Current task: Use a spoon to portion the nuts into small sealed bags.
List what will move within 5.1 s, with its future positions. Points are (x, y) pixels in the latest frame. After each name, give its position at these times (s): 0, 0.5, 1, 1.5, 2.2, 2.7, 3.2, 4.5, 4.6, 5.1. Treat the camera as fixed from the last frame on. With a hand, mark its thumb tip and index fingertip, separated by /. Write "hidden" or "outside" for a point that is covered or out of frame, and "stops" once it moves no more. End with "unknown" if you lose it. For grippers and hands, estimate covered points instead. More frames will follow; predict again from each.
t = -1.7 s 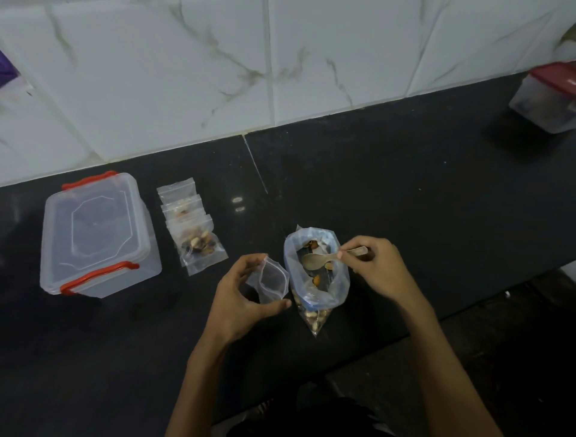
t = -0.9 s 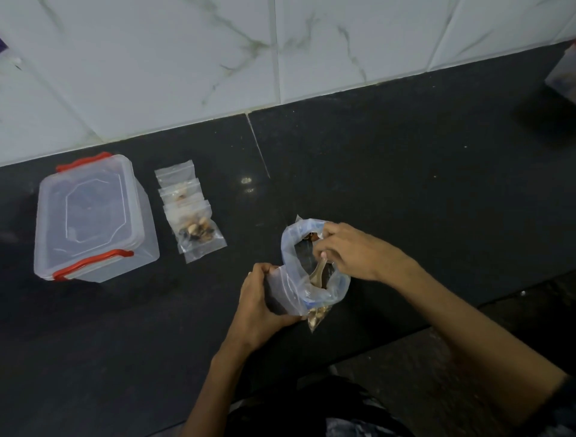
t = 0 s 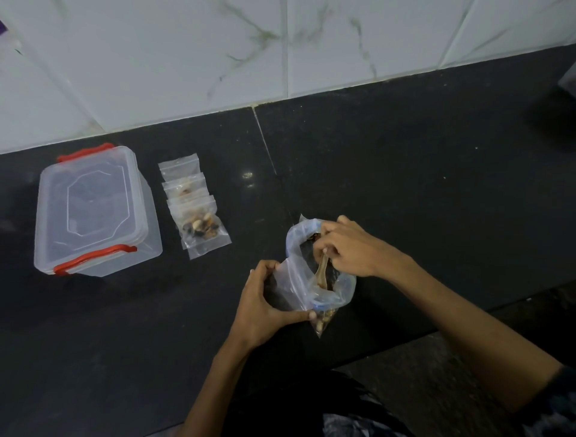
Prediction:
wooden spoon: (324, 262) (339, 235) (338, 217) (321, 248) (332, 244) (318, 277) (319, 265) (299, 254) (295, 263) (350, 231)
small clear zip bag: (290, 285) (290, 273) (300, 268) (296, 266) (283, 291) (294, 303) (295, 303) (276, 285) (274, 289) (276, 294)
left hand: (316, 315)/(291, 268) (315, 297)/(290, 248) (326, 284)/(299, 235) (320, 276)/(292, 238) (311, 300)/(286, 279) (327, 317)/(295, 279) (323, 318)/(295, 280) (295, 296)/(272, 254) (295, 298)/(272, 257) (296, 308)/(272, 270)
right hand: (325, 250)/(313, 261) (350, 218)/(334, 228) (354, 194)/(334, 202) (324, 256)/(312, 244) (335, 231)/(324, 228) (312, 264)/(304, 269) (317, 250)/(307, 257) (306, 248)/(297, 238) (304, 267)/(299, 256) (362, 214)/(352, 209)

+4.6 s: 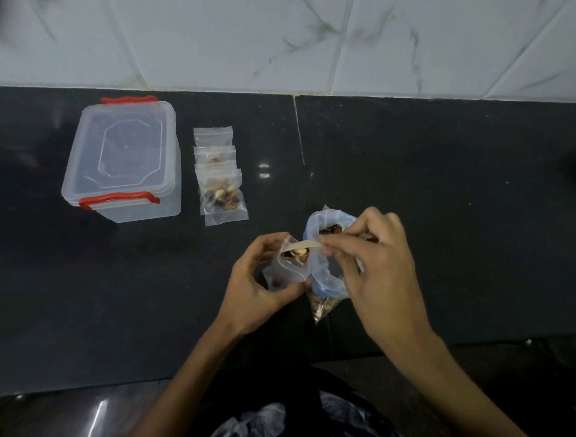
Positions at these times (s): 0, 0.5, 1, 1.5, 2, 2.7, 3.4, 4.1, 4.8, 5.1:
wooden spoon: (317, 244) (372, 228) (323, 268) (325, 285) (327, 276) (331, 263) (351, 238) (355, 214) (341, 235) (354, 235)
small clear zip bag: (288, 267) (288, 273) (307, 300) (297, 289) (305, 306) (304, 294) (301, 286) (287, 272) stops
left hand: (308, 280)/(292, 236) (306, 290)/(288, 249) (323, 315)/(309, 284) (316, 294)/(304, 278) (309, 300)/(307, 289) (311, 298)/(301, 292) (320, 298)/(309, 274) (314, 281)/(294, 249) (310, 279)/(291, 242) (310, 283)/(296, 254)
right hand: (326, 250)/(322, 239) (389, 214)/(380, 207) (323, 248)/(314, 249) (320, 272)/(309, 274) (321, 266)/(314, 268) (332, 245)/(327, 256) (348, 221)/(340, 228) (358, 198)/(345, 203) (362, 233)/(354, 224) (360, 240)/(355, 230)

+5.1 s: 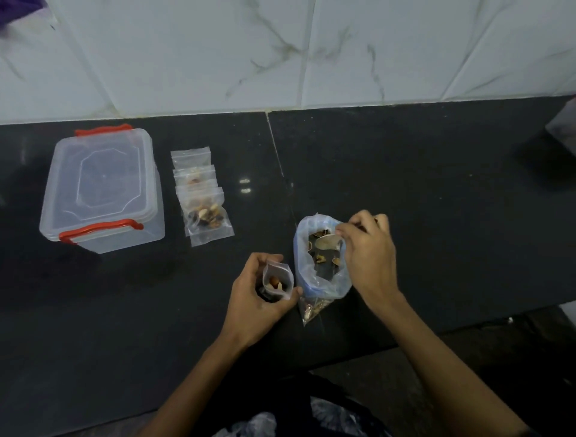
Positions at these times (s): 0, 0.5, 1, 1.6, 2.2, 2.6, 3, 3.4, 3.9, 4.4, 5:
wooden spoon: (337, 240) (327, 268) (340, 246) (312, 259) (350, 242) (336, 253) (339, 247) stops
small clear zip bag: (276, 281) (285, 289) (285, 292) (285, 279) (282, 278) (273, 285) (247, 277) (203, 272) (180, 224) (193, 202) (203, 206)
left hand: (300, 290)/(284, 264) (305, 296)/(290, 279) (309, 300)/(290, 279) (318, 284)/(295, 259) (312, 274)/(288, 256) (284, 261)/(263, 220) (233, 242)/(263, 240) (185, 240)/(200, 232) (147, 195)/(153, 210) (161, 159)/(170, 175) (174, 169)/(183, 174)
right hand: (343, 243)/(338, 234) (330, 254)/(326, 253) (341, 229)/(334, 233) (330, 250)/(320, 242) (362, 237)/(360, 228) (314, 243)/(311, 229) (250, 238)/(251, 246) (207, 234)/(199, 234) (186, 194)/(183, 194) (177, 168)/(183, 165) (197, 172)/(191, 173)

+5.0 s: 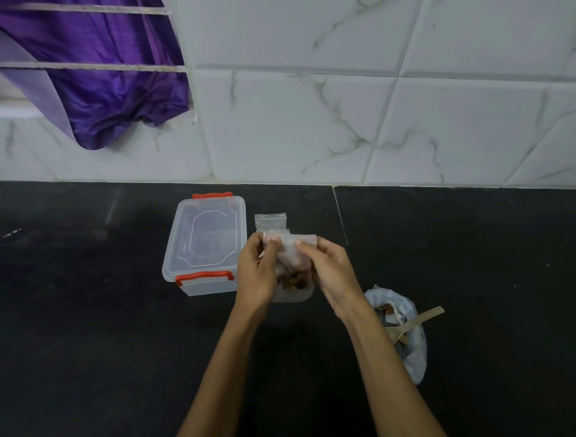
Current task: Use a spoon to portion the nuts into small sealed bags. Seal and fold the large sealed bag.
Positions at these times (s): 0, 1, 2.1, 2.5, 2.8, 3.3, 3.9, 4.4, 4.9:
wooden spoon: (414, 323) (414, 323) (414, 323) (414, 323) (417, 324) (492, 315) (507, 328) stops
small clear zip bag: (292, 268) (300, 275) (283, 279) stops
large blue-rimmed zip bag of nuts: (399, 335) (399, 335) (399, 335) (399, 335) (395, 344) (391, 342) (397, 338) (397, 344) (403, 347)
left hand: (279, 237)/(284, 241) (289, 255)/(292, 253) (274, 295)/(267, 282) (335, 294)/(333, 285) (384, 322)/(373, 308) (367, 324)/(371, 306) (367, 314)/(363, 305) (379, 288)/(380, 286) (389, 288)/(386, 286)
right hand: (295, 240)/(288, 239) (317, 244)/(309, 246) (300, 284)/(295, 276) (370, 267)/(369, 258) (417, 314)/(415, 302) (487, 306)/(475, 299) (460, 311)/(452, 308) (402, 305)/(405, 294) (398, 295)/(405, 293)

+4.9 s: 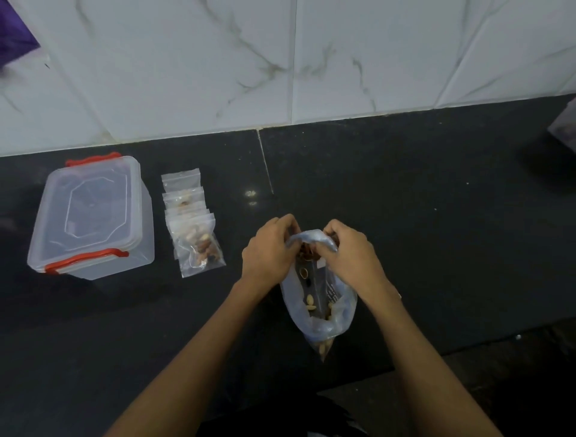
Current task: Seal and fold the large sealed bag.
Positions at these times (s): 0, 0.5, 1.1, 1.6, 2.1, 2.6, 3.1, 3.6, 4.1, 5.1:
large blue-rimmed zip bag of nuts: (319, 290) (312, 292) (308, 289) (283, 277) (287, 273) (289, 276) (296, 283) (303, 282) (312, 282) (298, 266)
left hand: (303, 235)/(300, 233) (287, 250)/(292, 257) (282, 268)/(268, 270) (299, 273)/(281, 269) (301, 289)/(277, 267) (273, 261)/(281, 257) (271, 261)/(269, 252) (266, 239)/(270, 233) (295, 231)/(291, 226) (291, 216)/(269, 213)
right hand: (312, 240)/(321, 236) (325, 257)/(322, 257) (324, 282)/(343, 275) (312, 280)/(317, 275) (301, 290)/(321, 255) (328, 255)/(315, 263) (332, 247)/(326, 262) (335, 239)/(332, 227) (321, 232)/(320, 230) (311, 220)/(334, 202)

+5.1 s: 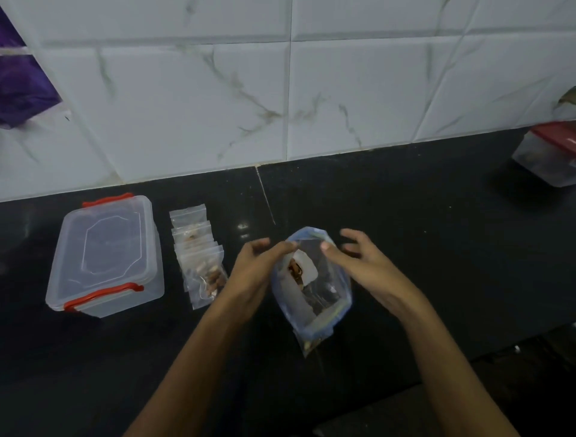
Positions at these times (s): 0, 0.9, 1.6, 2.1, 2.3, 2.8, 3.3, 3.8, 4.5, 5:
large blue-rimmed zip bag of nuts: (311, 288) (297, 300) (307, 301) (316, 310) (316, 314) (321, 306) (320, 307) (321, 316) (312, 306) (314, 290)
left hand: (301, 243)/(277, 241) (295, 316)/(289, 282) (304, 318)/(279, 285) (293, 297)/(292, 277) (300, 276)/(305, 282) (306, 259)/(310, 277) (291, 254)/(286, 253) (305, 243)/(303, 232) (283, 292)/(289, 291) (312, 319)/(297, 296)
right hand: (319, 245)/(336, 229) (323, 312)/(305, 302) (325, 312)/(329, 294) (341, 294)/(340, 282) (323, 276)/(324, 286) (331, 247)/(319, 272) (320, 262)/(321, 250) (309, 250)/(313, 237) (360, 271)/(362, 277) (333, 327)/(332, 291)

